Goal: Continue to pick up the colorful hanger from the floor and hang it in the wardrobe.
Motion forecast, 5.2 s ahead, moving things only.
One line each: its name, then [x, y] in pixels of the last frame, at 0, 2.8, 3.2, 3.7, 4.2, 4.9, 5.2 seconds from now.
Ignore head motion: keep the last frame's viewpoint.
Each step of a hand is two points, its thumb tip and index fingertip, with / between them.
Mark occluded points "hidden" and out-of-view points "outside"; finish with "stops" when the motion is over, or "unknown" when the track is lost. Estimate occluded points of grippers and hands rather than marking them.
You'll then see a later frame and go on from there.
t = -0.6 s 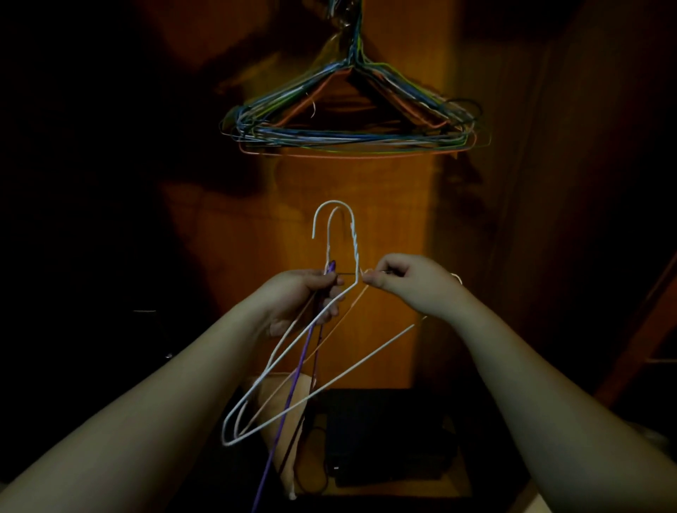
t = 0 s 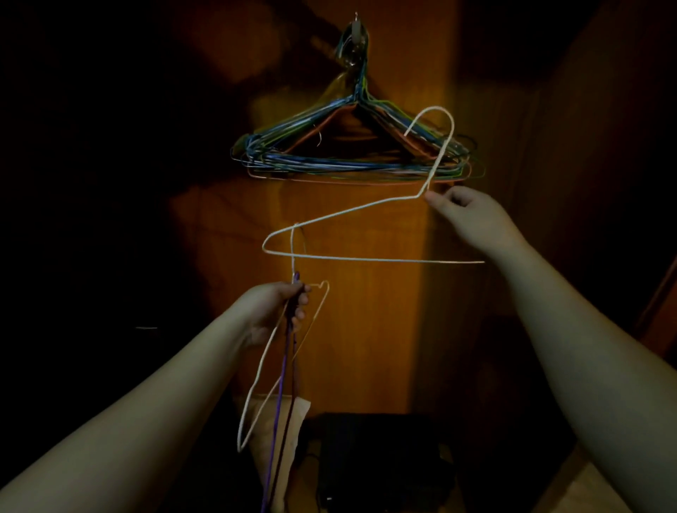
white wire hanger: [397, 222] [354, 137] stops
purple wire hanger: [284, 402] [319, 339] [303, 369] [312, 414] [347, 418] [403, 373] [428, 341]
pale pink notched hanger: [281, 349] [305, 285] [279, 307] [281, 345] [294, 372] [308, 369] [296, 370]
left hand: [302, 285]/[311, 291] [276, 213]/[287, 216] [267, 212]/[280, 227] [248, 279]/[264, 297] [260, 322]/[279, 336] [268, 327]/[284, 342] [271, 325]/[278, 344]
right hand: [427, 191]/[435, 216] [370, 98]/[394, 103] [370, 97]/[386, 103] [344, 386]/[342, 398] [370, 381]/[359, 395] [428, 332]/[428, 355] [450, 299]/[452, 322]

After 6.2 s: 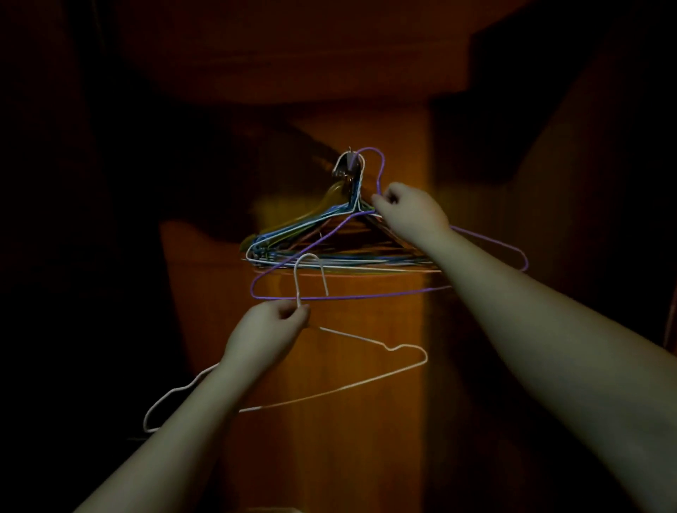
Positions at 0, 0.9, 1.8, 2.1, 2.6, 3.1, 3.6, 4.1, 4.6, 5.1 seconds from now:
purple wire hanger: [381, 257] [358, 243] [359, 244] [355, 245] [354, 243] [353, 247] [354, 240] stops
pale pink notched hanger: [296, 365] [292, 336] [273, 310] [264, 307] [267, 294] [278, 303] [280, 299] [307, 308] [342, 400] [349, 424]
left hand: [306, 300]/[306, 325] [299, 274]/[302, 297] [284, 252]/[284, 265] [275, 248]/[275, 258] [273, 230]/[271, 240] [277, 242]/[279, 258] [288, 241]/[288, 253] [303, 253]/[307, 269] [342, 332]/[343, 338] [369, 330]/[373, 333]
right hand: [374, 194]/[385, 210] [356, 183]/[362, 202] [355, 183]/[363, 201] [352, 183]/[355, 203] [352, 181]/[344, 201] [353, 185]/[359, 194] [348, 190]/[359, 199] [357, 192]/[369, 188] [334, 354]/[343, 361] [361, 364]/[352, 365]

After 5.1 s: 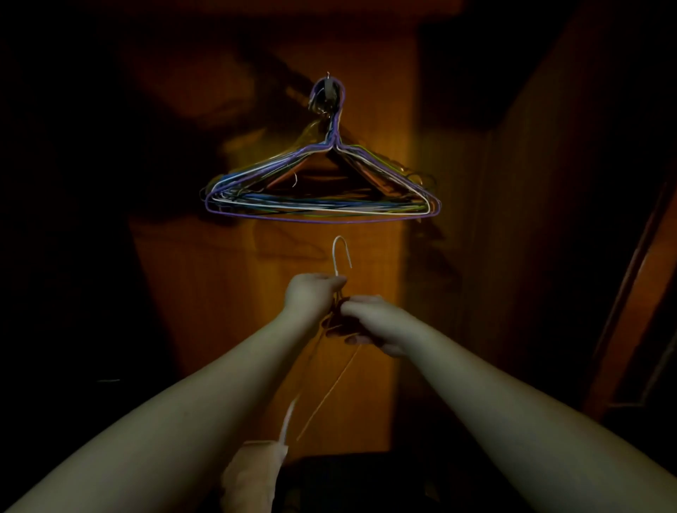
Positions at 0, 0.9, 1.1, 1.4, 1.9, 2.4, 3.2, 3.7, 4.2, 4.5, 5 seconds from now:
pale pink notched hanger: [323, 365] [356, 322] [361, 302] [362, 298] [350, 204] [327, 174] [328, 185] [332, 185] stops
left hand: [344, 276]/[349, 280] [350, 230]/[350, 213] [346, 212]/[347, 204] [326, 197]/[332, 180] [303, 151]/[301, 161] [281, 149]/[276, 151] [280, 167]/[268, 164] [278, 173]/[275, 152] [286, 164]/[274, 153] [283, 167]/[266, 156] [260, 253]/[261, 242]
right hand: [336, 310]/[327, 311] [357, 244]/[378, 284] [355, 229]/[382, 265] [353, 223]/[377, 264] [351, 124]/[358, 164] [334, 105]/[342, 141] [335, 131]/[349, 141] [364, 178]/[366, 155] [367, 178]/[367, 155] [371, 188]/[378, 144] [315, 263]/[320, 251]

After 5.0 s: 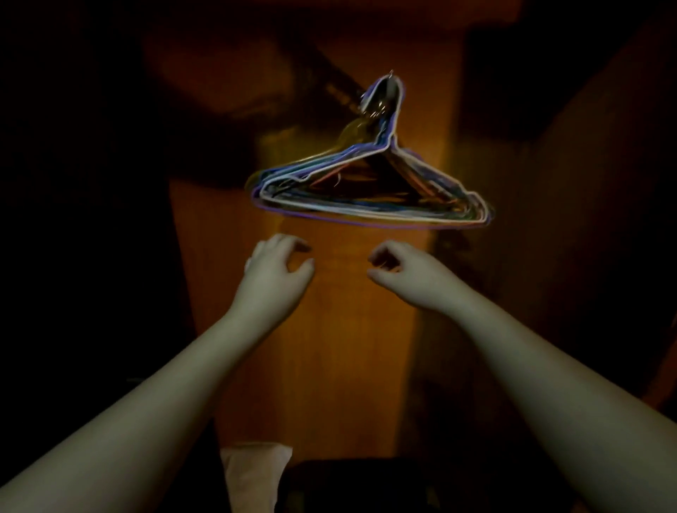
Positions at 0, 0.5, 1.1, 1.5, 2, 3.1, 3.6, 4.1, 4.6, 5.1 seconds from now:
dark wooden sliding wardrobe door: [74, 254] [74, 254] outside outside outside outside [29, 364] [105, 361] [183, 350] [261, 357]
left hand: [311, 256]/[309, 244] [172, 424]/[175, 410] [164, 421]/[134, 390] [177, 437]/[136, 393] [178, 436]/[137, 395] [165, 431]/[142, 395] [189, 445]/[175, 398] [243, 443]/[230, 395] [300, 440]/[287, 393] [355, 446]/[335, 393]
right hand: [365, 270]/[367, 257] [220, 416]/[229, 393] [163, 384]/[181, 352] [165, 379]/[180, 359] [164, 381]/[179, 360] [217, 370]/[215, 359] [273, 369]/[285, 354] [309, 385]/[319, 370] [351, 382]/[358, 370] [405, 380]/[407, 369]

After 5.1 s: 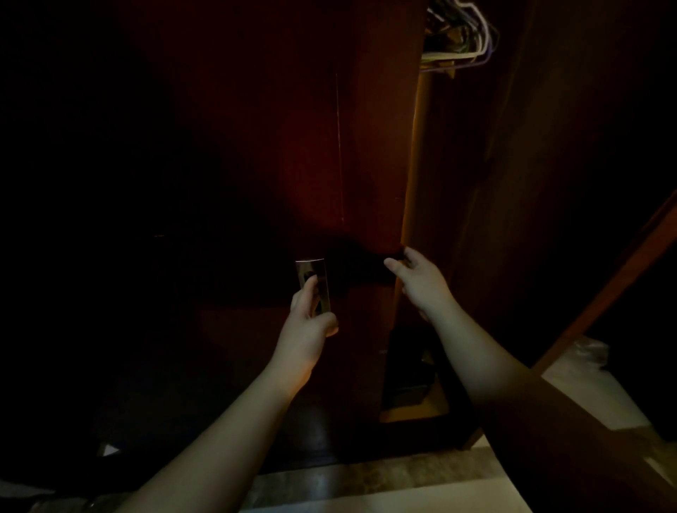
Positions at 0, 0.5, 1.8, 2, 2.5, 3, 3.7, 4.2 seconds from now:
dark wooden sliding wardrobe door: [212, 238] [268, 227] [387, 190] [395, 181] [416, 168] [442, 165] [457, 192] [446, 216]
left hand: [337, 317]/[316, 273] [393, 314]/[370, 266] [509, 297]/[495, 257] [518, 297]/[504, 257] [530, 298]/[524, 258] [553, 294]/[549, 253] [576, 292]/[567, 249] [555, 334]/[552, 318]
right hand: [387, 254]/[394, 246] [437, 251]/[437, 240] [548, 254]/[541, 258] [542, 251]/[526, 256] [576, 247]/[562, 246] [576, 259]/[566, 249] [580, 294]/[577, 274] [608, 396]/[606, 384]

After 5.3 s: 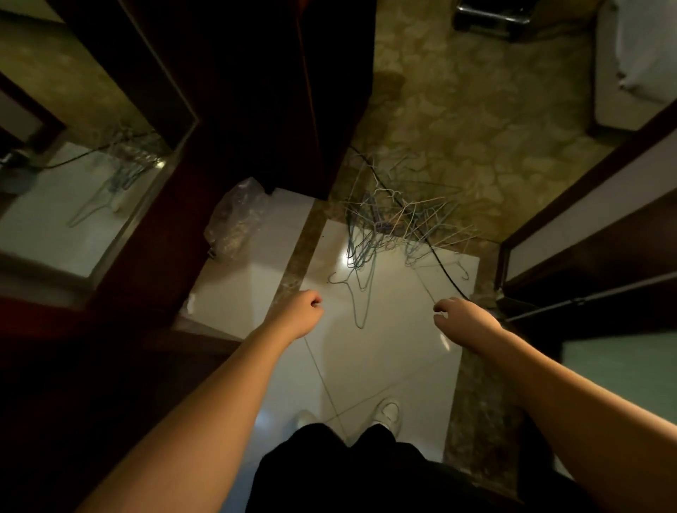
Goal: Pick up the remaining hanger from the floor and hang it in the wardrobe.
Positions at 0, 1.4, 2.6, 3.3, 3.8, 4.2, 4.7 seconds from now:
light blue wire hanger: [360, 283] [360, 283] [339, 254] [344, 226] [358, 230] [358, 232] [352, 235]
bunch of purple wire hangers: [365, 235] [365, 235] [375, 226] [384, 205] [380, 218] [372, 228] [372, 228]
left hand: [318, 306]/[321, 299] [348, 291]/[347, 294] [334, 244]/[336, 244] [355, 201]/[353, 209] [360, 201]/[365, 208] [361, 204]/[366, 211] [356, 207]/[361, 214]
right hand: [435, 313]/[433, 308] [370, 265]/[369, 264] [384, 240]/[383, 244] [399, 216]/[397, 220] [396, 228]/[394, 235] [398, 226]/[401, 227] [405, 245]/[407, 229]

